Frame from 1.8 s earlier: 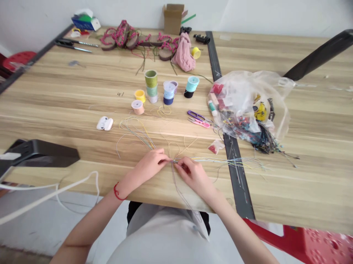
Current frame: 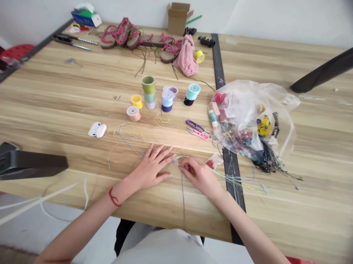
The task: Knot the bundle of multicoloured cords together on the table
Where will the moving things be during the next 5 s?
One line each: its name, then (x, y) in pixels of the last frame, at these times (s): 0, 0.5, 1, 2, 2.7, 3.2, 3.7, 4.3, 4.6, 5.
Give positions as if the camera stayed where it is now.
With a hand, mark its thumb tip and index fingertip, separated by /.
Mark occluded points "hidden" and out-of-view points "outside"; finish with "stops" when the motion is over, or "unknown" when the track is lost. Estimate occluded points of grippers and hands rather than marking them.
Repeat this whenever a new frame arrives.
left hand: (171, 174)/(177, 155) (170, 175)/(177, 161) (169, 177)/(178, 167) (168, 178)/(179, 162) (168, 177)/(179, 160) (168, 177)/(179, 160) (168, 179)/(179, 168) (168, 184)/(179, 173) stops
right hand: (182, 167)/(182, 167) (172, 194)/(169, 176) (168, 197)/(163, 181) (179, 198)/(181, 189) (174, 199)/(176, 201) (174, 198)/(176, 204) (174, 200)/(178, 208) (171, 180)/(173, 166) stops

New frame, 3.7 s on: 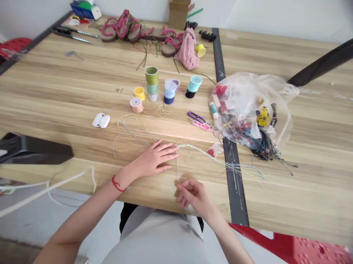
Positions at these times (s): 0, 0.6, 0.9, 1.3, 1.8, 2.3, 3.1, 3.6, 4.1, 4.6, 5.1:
left hand: (171, 167)/(181, 156) (171, 171)/(181, 160) (171, 172)/(181, 160) (171, 170)/(180, 160) (170, 168)/(179, 161) (172, 158)/(176, 154) (172, 151)/(172, 154) (172, 151)/(172, 154) (165, 149)/(165, 148) (145, 163)/(145, 165) (145, 165)/(146, 171)
right hand: (177, 183)/(181, 193) (174, 167)/(176, 155) (173, 167)/(176, 155) (173, 168)/(176, 154) (183, 153)/(179, 151) (179, 152)/(177, 152) (179, 152)/(177, 152) (179, 151)/(178, 153) (182, 155)/(179, 152) (201, 171)/(199, 172) (209, 170)/(205, 168)

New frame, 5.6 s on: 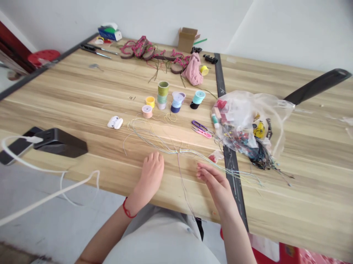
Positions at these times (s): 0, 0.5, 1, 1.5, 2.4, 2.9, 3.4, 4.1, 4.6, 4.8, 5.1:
left hand: (161, 162)/(162, 165) (182, 173)/(187, 171) (175, 163)/(175, 164) (175, 179)/(179, 175) (188, 183)/(186, 174) (182, 178)/(182, 179) (175, 181)/(176, 183) (176, 173)/(177, 176) (171, 172)/(172, 175) (170, 171)/(173, 174) (172, 173)/(170, 171)
right hand: (202, 169)/(199, 164) (192, 170)/(196, 156) (204, 175)/(203, 154) (208, 164)/(206, 151) (192, 170)/(188, 155) (193, 172)/(192, 157) (197, 173)/(196, 160) (189, 178)/(187, 180) (194, 181)/(192, 186) (188, 176)/(185, 180) (186, 173)/(183, 176)

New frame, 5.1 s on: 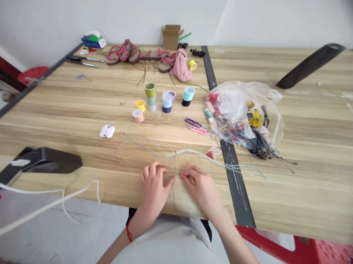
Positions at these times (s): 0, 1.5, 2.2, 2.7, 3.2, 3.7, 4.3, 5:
left hand: (170, 176)/(167, 174) (167, 168)/(168, 168) (128, 156)/(129, 158) (159, 163)/(159, 165) (146, 156)/(146, 157) (167, 159)/(166, 160) (162, 155)/(162, 156) (162, 155)/(163, 155)
right hand: (184, 175)/(182, 178) (187, 173)/(184, 168) (221, 175)/(219, 177) (186, 168)/(186, 170) (195, 160)/(194, 161) (181, 159)/(182, 161) (182, 157)/(183, 159) (180, 159)/(179, 159)

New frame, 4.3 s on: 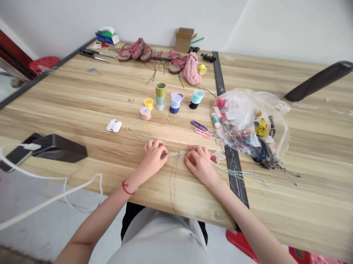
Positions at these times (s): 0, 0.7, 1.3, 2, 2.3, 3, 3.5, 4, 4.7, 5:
left hand: (166, 154)/(166, 155) (166, 154)/(168, 154) (171, 155)/(171, 153) (172, 153)/(175, 154) (171, 153)/(177, 155) (170, 152)/(175, 154) (169, 152)/(173, 156) (168, 152)/(174, 155) (154, 158)/(155, 154) (152, 166)/(154, 163)
right hand: (186, 157)/(187, 159) (184, 159)/(183, 160) (181, 157)/(180, 157) (180, 157)/(179, 157) (181, 156)/(180, 157) (185, 156)/(184, 158) (185, 156)/(184, 158) (185, 156)/(184, 158) (215, 171)/(214, 168) (211, 189)/(211, 186)

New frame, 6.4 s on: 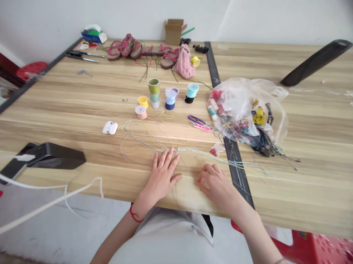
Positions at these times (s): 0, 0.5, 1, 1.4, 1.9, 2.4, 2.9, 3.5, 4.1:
left hand: (180, 174)/(179, 156) (178, 177)/(180, 172) unknown
right hand: (200, 179)/(200, 182) (186, 174)/(186, 176) (193, 170)/(194, 173) (192, 168)/(197, 171) (189, 168)/(194, 168) (190, 169)/(195, 172) (177, 175)/(173, 176) (155, 195)/(151, 191) (170, 186)/(167, 184)

